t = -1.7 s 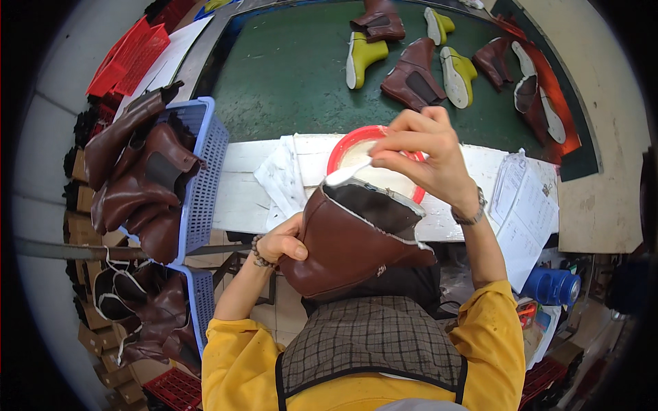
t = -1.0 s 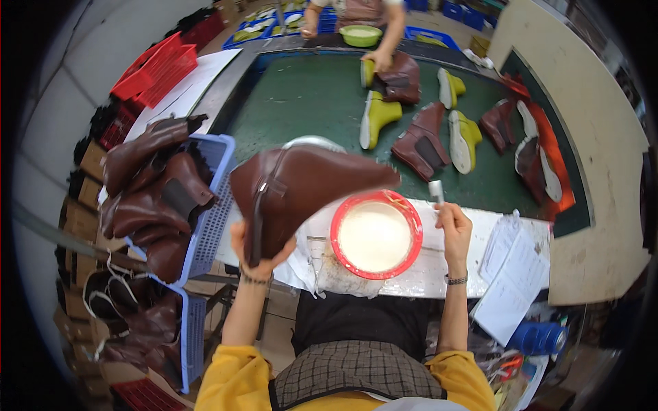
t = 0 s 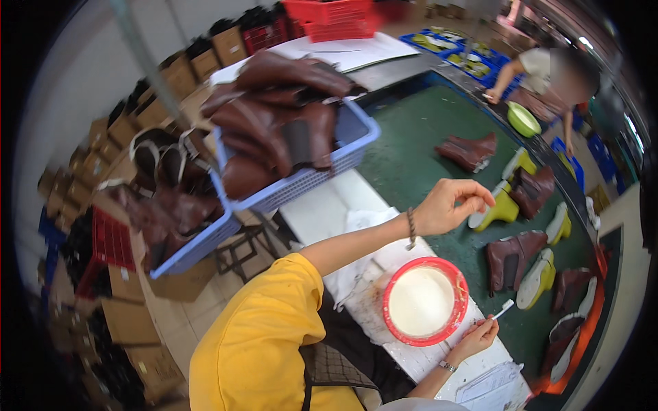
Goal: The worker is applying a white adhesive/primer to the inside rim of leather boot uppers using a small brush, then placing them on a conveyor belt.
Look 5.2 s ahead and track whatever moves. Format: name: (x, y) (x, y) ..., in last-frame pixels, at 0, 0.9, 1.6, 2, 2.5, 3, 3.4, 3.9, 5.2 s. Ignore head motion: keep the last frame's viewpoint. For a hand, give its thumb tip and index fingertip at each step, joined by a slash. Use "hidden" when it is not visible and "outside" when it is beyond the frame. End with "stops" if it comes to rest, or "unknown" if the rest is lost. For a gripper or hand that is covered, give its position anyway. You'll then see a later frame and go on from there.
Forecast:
white and purple toothbrush: (499, 313) (503, 316) (497, 312) (456, 319) (441, 323) (437, 301) (420, 317) (444, 322) (441, 308)
brown leather boot upper: hidden (157, 190) (162, 161) (367, 239) (376, 232) (351, 294) (383, 268) (376, 234) (421, 249)
left hand: (478, 200)/(488, 200) (170, 196)/(161, 178) (123, 201)/(115, 194) (329, 234)/(322, 203) (386, 243)/(403, 197) (370, 278)/(383, 270) (391, 239)/(399, 228) (365, 253)/(378, 192) (378, 279)/(394, 246)
right hand: (493, 320)/(490, 316) (496, 321)/(492, 318) (490, 319)/(487, 315) (461, 330)/(464, 326) (442, 338)/(447, 335) (448, 315)/(457, 306) (423, 327)/(433, 320) (447, 333)/(452, 332) (447, 319)/(457, 313)

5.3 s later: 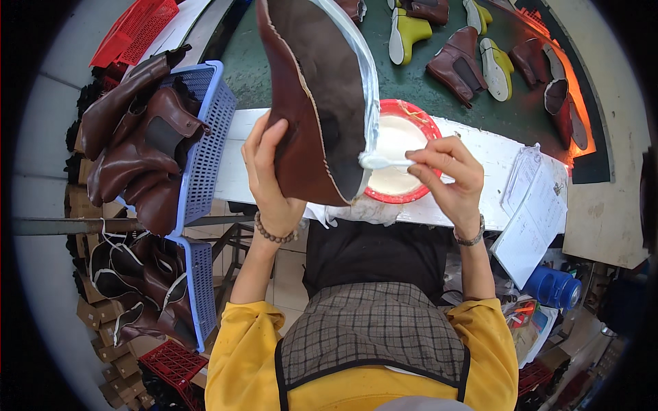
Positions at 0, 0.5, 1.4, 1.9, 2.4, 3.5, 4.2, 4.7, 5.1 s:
white and purple toothbrush: (393, 162) (420, 151) (381, 147) (407, 141) (348, 150) (475, 113) (472, 118) stops
brown leather boot upper: (319, 108) (273, 107) (333, 210) (340, 197) (381, 230) (328, 58) stops
left hand: (315, 159)/(284, 123) (265, 178)/(252, 156) (270, 200)/(266, 155) (294, 211)/(294, 167) (317, 244)/(339, 232) (316, 83)/(310, 81) (263, 89)/(266, 90) (268, 90)/(265, 99) (270, 94)/(263, 98)
right hand: (413, 167)/(414, 153) (439, 159)/(442, 153) (409, 148)/(407, 135) (420, 145)/(418, 132) (382, 145)/(376, 130) (470, 124)/(467, 130) (458, 127)/(459, 129) stops

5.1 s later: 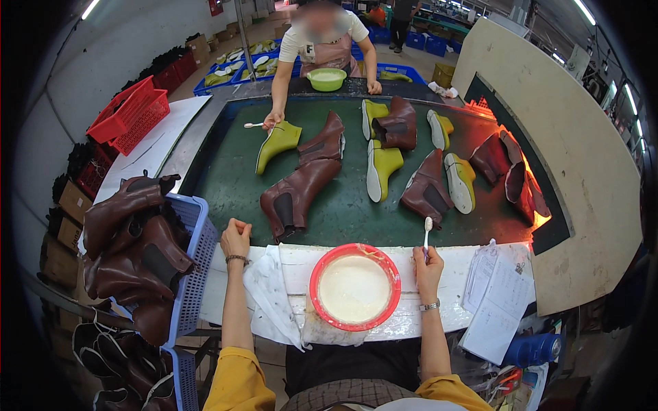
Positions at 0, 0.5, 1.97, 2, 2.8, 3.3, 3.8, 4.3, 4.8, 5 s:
white and purple toothbrush: (427, 237) (428, 236) (423, 231) (422, 231) (398, 228) (420, 254) (391, 299) (429, 260) (415, 260) (423, 239)
left hand: (248, 226)/(242, 228) (248, 219)/(243, 227) (295, 283)/(292, 266) (298, 287)/(296, 273) (379, 248)/(374, 246) (410, 262)/(407, 263) (314, 193)/(306, 179) (304, 205)/(314, 195) (305, 226)/(330, 245) (387, 251)/(387, 244)
right hand: (415, 249)/(416, 254) (419, 248)/(416, 255) (418, 244)/(414, 253) (418, 244)/(414, 254) (395, 242)/(387, 246) (406, 264)/(399, 264) (350, 305)/(356, 293) (387, 281)/(388, 272) (395, 270)/(389, 276) (411, 248)/(403, 257)

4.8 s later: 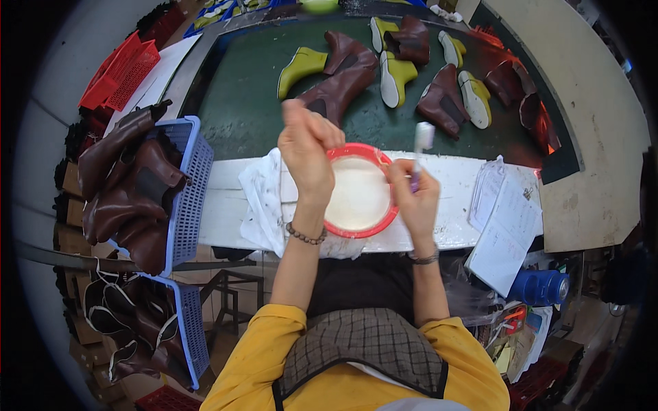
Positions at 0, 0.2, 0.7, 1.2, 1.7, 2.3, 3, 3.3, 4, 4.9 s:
white and purple toothbrush: (418, 156) (427, 143) (413, 146) (419, 149) (419, 152) (424, 152) (410, 141) (412, 140) (412, 148) (408, 147)
film of dried glue: hidden hidden hidden (382, 159) (390, 175) (384, 164) (383, 170) (380, 181) stops
left hand: (292, 107)/(320, 127) (388, 148)/(388, 142) (376, 158)/(382, 155) (377, 181)/(381, 176) (391, 184)/(388, 170) (391, 202)/(391, 196) (397, 206)/(394, 201) (383, 219)/(382, 210) (384, 222)/(381, 217) (373, 151)/(367, 152)
right hand: (397, 166)/(390, 175) (415, 151)/(407, 162) (397, 155)/(389, 166) (401, 155)/(396, 174) (403, 158)/(393, 170) (408, 157)/(394, 168) (392, 152)/(389, 164) (390, 150)/(388, 161) (389, 158)/(388, 169) (387, 158)/(388, 166)

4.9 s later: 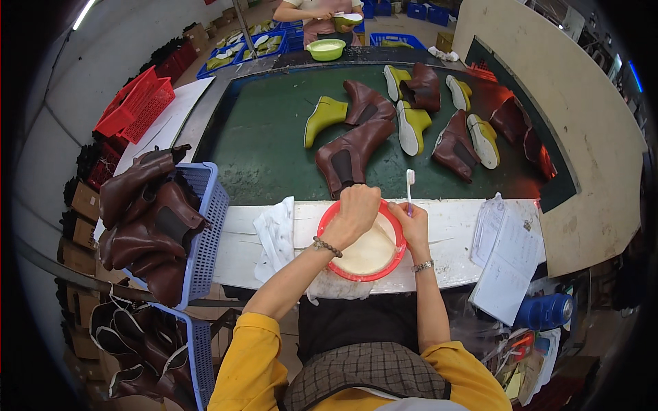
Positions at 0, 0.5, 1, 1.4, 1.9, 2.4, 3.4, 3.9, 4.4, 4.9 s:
white and purple toothbrush: (409, 191) (411, 189) (411, 184) (410, 189) (410, 186) (411, 184) (407, 185) (427, 196) (412, 207) (410, 204)
film of dried glue: (382, 224) (357, 224) (382, 219) (378, 220) (369, 221) (374, 227) (361, 231) (370, 228) (367, 217) (363, 221)
left hand: (376, 197)/(371, 199) (333, 212)/(328, 211) (402, 254)/(397, 239) (395, 252)/(393, 247) (381, 270)/(382, 266) (394, 261)/(391, 247) (358, 267)/(360, 264) (383, 261)/(385, 245) (383, 261)/(388, 256) (385, 257)/(389, 249)
right hand: (390, 203)/(391, 210) (391, 202)/(392, 210) (391, 198)/(392, 208) (391, 201)/(391, 210) (390, 200)/(392, 208) (391, 198)/(393, 207) (388, 203)/(392, 208) (412, 209)/(406, 212) (401, 219)/(400, 217) (400, 217)/(399, 216)

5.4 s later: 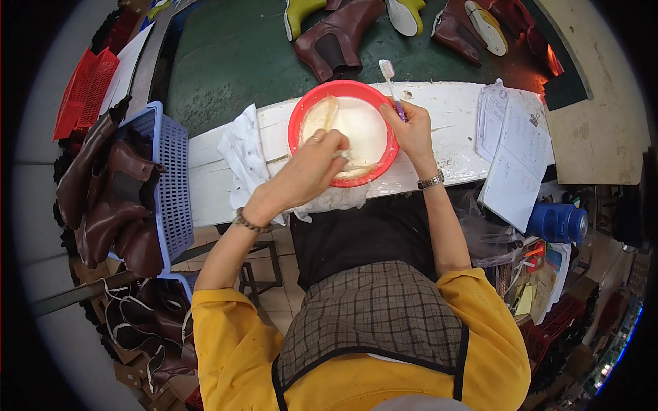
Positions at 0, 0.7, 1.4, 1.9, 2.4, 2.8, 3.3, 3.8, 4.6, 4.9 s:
white and purple toothbrush: (392, 88) (387, 87) (385, 85) (383, 85) (382, 83) (383, 84) (378, 83) (375, 83) (388, 98) (399, 101)
left hand: (342, 162)/(343, 146) (366, 169)/(369, 164) (371, 181)/(369, 167) (351, 193)/(355, 184) (335, 187)/(337, 169) (358, 186)/(364, 173) (327, 186)/(334, 171) (351, 187)/(360, 172) (355, 179)/(358, 173) (344, 188)/(350, 181)

